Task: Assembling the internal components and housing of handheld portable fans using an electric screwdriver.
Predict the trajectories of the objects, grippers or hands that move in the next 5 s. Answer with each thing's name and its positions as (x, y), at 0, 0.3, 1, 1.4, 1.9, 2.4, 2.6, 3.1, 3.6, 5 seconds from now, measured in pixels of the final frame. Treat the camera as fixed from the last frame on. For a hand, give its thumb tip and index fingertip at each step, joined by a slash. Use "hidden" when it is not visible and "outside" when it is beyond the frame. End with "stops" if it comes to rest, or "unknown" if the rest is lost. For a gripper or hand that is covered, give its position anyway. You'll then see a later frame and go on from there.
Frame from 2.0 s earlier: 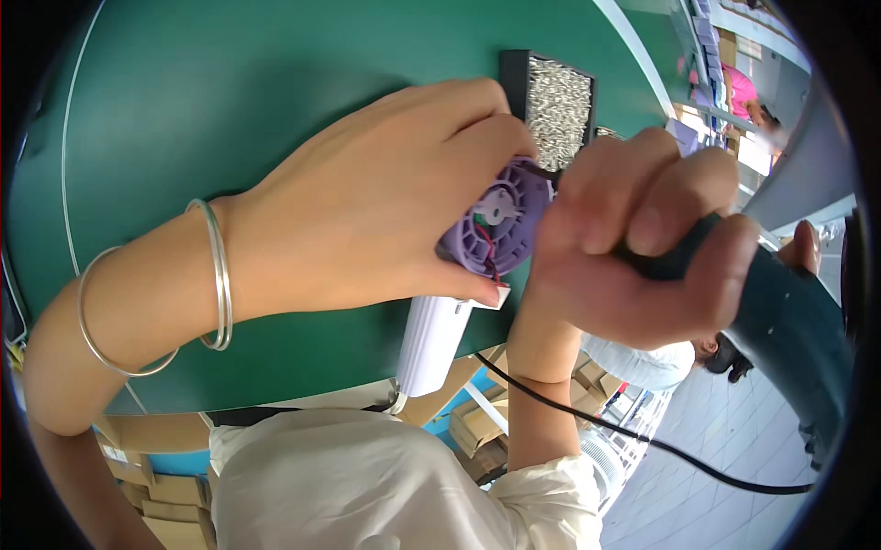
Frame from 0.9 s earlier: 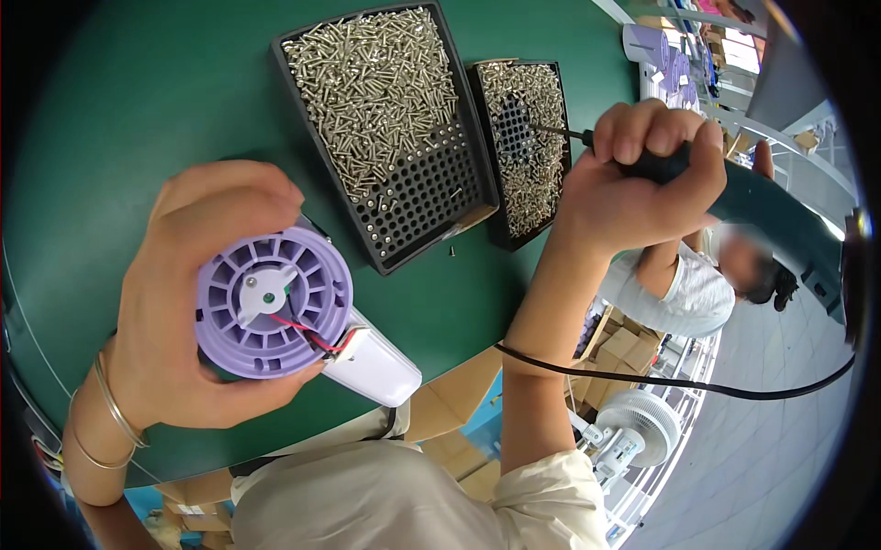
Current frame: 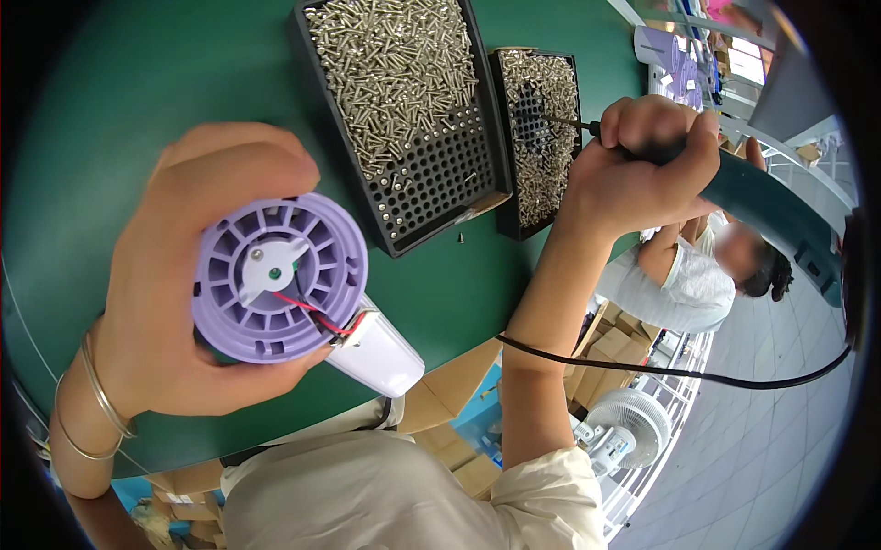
purple and white handheld fan: (303, 300) (359, 282) (399, 272) (364, 299) (329, 308) (334, 299) (388, 285) (417, 276) (415, 275) (287, 309)
teal electric screwdriver: (736, 187) (765, 308) (723, 385) (706, 469) (735, 207) (726, 194) (761, 307) (707, 474) (632, 503) (735, 202)
left hand: (289, 336)/(293, 177) (327, 311)/(359, 163) (355, 295)/(388, 158) (334, 320)/(359, 189) (308, 336)/(336, 197) (308, 335)/(337, 193) (351, 326)/(387, 176) (362, 313)/(400, 174) (353, 304)/(400, 170) (306, 432)/(250, 180)
right hand: (711, 124)/(733, 126) (797, 299)/(749, 295) unknown

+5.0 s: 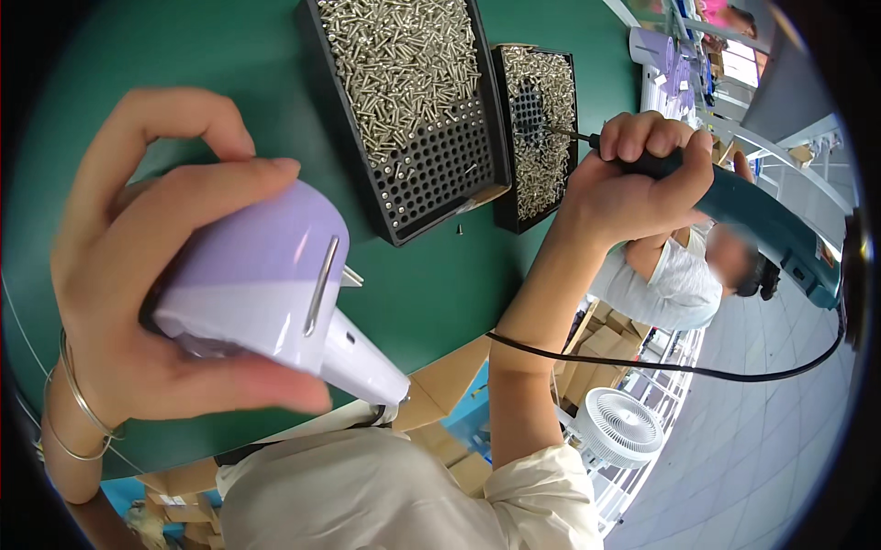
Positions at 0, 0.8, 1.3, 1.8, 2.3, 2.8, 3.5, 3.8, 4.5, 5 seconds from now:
purple and white handheld fan: (282, 302) (358, 297) (333, 294) (359, 331) hidden hidden hidden hidden hidden hidden
teal electric screwdriver: (730, 199) (607, 485) (520, 506) (556, 495) (661, 393) (658, 224) (608, 148) stops
black tray of long screws: (410, 103) (410, 103) (410, 103) (410, 103) (410, 103) (410, 103) (474, 94) (254, 64) (82, 87) (82, 87)
black tray of short screws: (538, 133) (538, 133) (538, 133) (538, 133) (538, 133) (538, 133) (540, 121) (522, 136) (505, 126) (388, 196)
left hand: (303, 429)/(248, 168) (353, 321)/(424, 212) (330, 294)/(391, 204) (345, 294)/(410, 190) unknown
right hand: (703, 144)/(705, 138) (633, 511)/(711, 453) (519, 529)/(643, 494) (520, 470)/(602, 443) (639, 375)/(604, 381) (616, 234)/(653, 229) (504, 176)/(615, 139) (464, 202)/(568, 166) (460, 177)/(569, 138) (432, 200)/(500, 140)

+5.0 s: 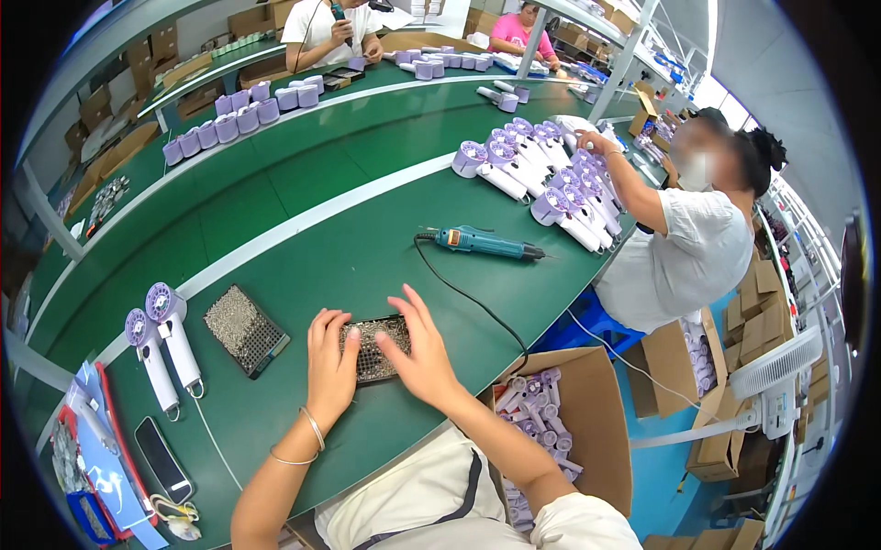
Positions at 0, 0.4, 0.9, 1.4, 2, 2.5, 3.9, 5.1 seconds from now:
black tray of short screws: (377, 349) (392, 341) (376, 356) (359, 335) (366, 338) (372, 343) (361, 344) (349, 347)
left hand: (357, 333)/(351, 318) (357, 326)/(356, 312) (344, 339)/(341, 324) (335, 317)/(333, 307) (338, 324)/(336, 312) (339, 328)/(334, 317) (344, 359)/(342, 346) (381, 433)/(370, 409)
right hand: (381, 337)/(395, 297) (388, 306)/(389, 301) (379, 317)/(375, 314) (371, 300)/(369, 301) (374, 305)/(370, 304) (373, 302)/(368, 304) (397, 404)/(387, 393) (396, 362)/(385, 353)

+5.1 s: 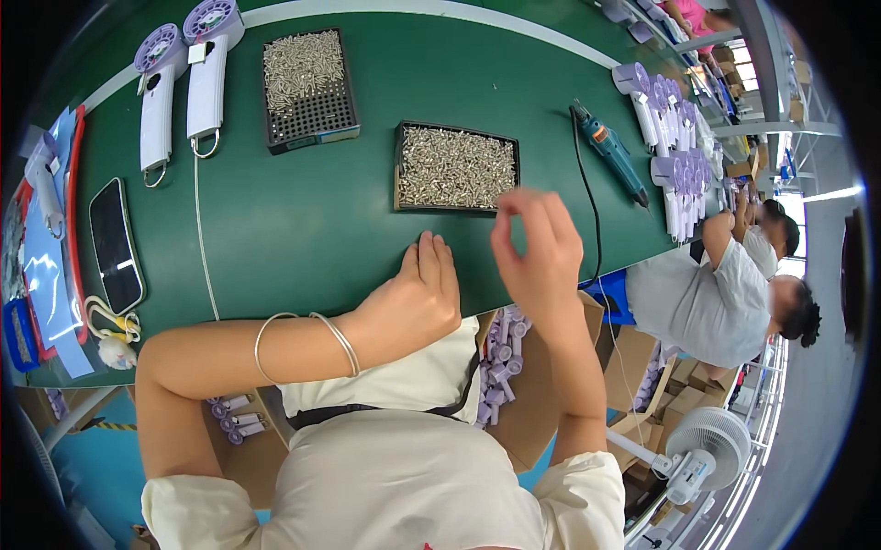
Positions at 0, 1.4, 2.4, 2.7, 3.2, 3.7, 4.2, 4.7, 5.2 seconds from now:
black tray of short screws: (457, 169) (457, 169) (463, 176) (469, 174) (468, 175) (460, 174) (463, 170) (504, 164) (508, 159)
left hand: (427, 287)/(431, 252) (403, 276)/(407, 245) (437, 221)/(444, 124) (436, 217)/(447, 128) (431, 217)/(452, 114) (429, 223)/(452, 103) (438, 162)/(439, 100) (512, 119)/(516, 96) (527, 111)/(523, 93)
right hand: (502, 217)/(503, 202) (497, 89)/(494, 84) (456, 225)/(468, 163) (423, 262)/(433, 182) (417, 258)/(433, 172) (433, 249)/(445, 178) (509, 149)/(504, 104) (541, 132)/(500, 121) (536, 133)/(503, 120)

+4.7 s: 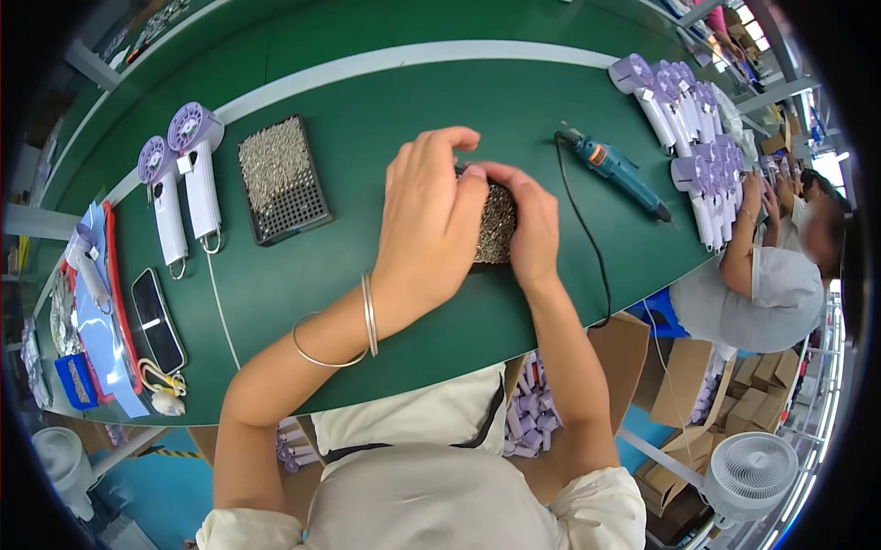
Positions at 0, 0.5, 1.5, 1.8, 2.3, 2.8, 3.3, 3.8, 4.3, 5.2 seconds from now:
black tray of long screws: (284, 180) (284, 180) (284, 180) (284, 180) (284, 180) (284, 180) (286, 178) (365, 229) (367, 259) (363, 258)
black tray of short screws: (475, 220) (478, 214) (443, 223) (441, 238) (465, 226) (500, 206) stops
left hand: (465, 177)/(470, 146) (476, 165)/(477, 141) (415, 189)/(428, 157) (412, 242)/(408, 188) (439, 289)/(430, 203) (439, 279)/(445, 238) (323, 226)/(304, 170) (388, 269)/(366, 172) (376, 323)/(381, 260) (401, 337)/(347, 248)
right hand: (518, 173)/(476, 168) (513, 174)/(479, 165) (488, 174)/(460, 170) (493, 160)/(453, 150) (504, 310)/(540, 272) (501, 307)/(515, 285) (520, 352)/(521, 326) (514, 329)/(538, 289) (376, 326)/(401, 247) (365, 231)/(368, 164)

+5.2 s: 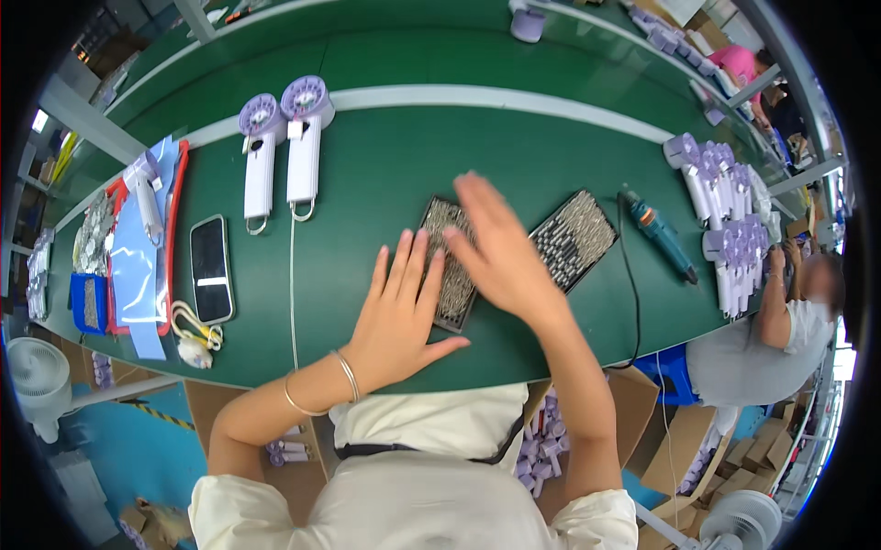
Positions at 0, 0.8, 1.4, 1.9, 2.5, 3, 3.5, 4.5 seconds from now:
black tray of long screws: (447, 264) (436, 269) (430, 251) (432, 261) (445, 272) (411, 265) (451, 269) (452, 274)
left hand: (458, 344)/(435, 252) (425, 251)/(422, 229) (420, 241)/(420, 217) (423, 243)/(422, 214) (443, 275)/(435, 224) (406, 245)/(405, 213) (424, 248)/(417, 213) (429, 251)/(429, 225)
right hand: (454, 241)/(468, 185) (437, 263)/(465, 225) (434, 253)/(462, 216) (442, 254)/(467, 219) (458, 259)/(479, 224) (432, 254)/(459, 220) (463, 247)/(481, 215) (481, 243)/(477, 226)

